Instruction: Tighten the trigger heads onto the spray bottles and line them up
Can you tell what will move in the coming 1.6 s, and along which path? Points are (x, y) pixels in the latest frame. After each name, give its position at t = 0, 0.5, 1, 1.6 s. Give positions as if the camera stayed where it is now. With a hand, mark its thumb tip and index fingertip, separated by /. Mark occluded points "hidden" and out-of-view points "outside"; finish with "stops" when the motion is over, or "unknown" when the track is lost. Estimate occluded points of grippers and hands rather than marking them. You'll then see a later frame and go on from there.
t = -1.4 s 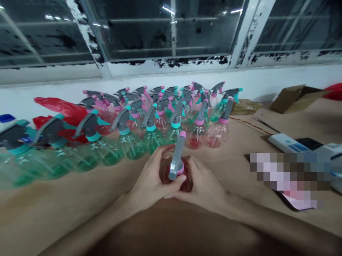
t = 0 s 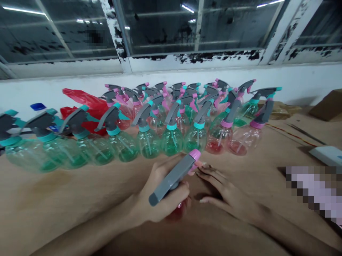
pink spray bottle with grey trigger head: (177, 192) (176, 190) (174, 185) (175, 184)
left hand: (186, 183)/(204, 169) (181, 183)/(196, 180) (184, 178)/(196, 167) (186, 176)/(197, 172)

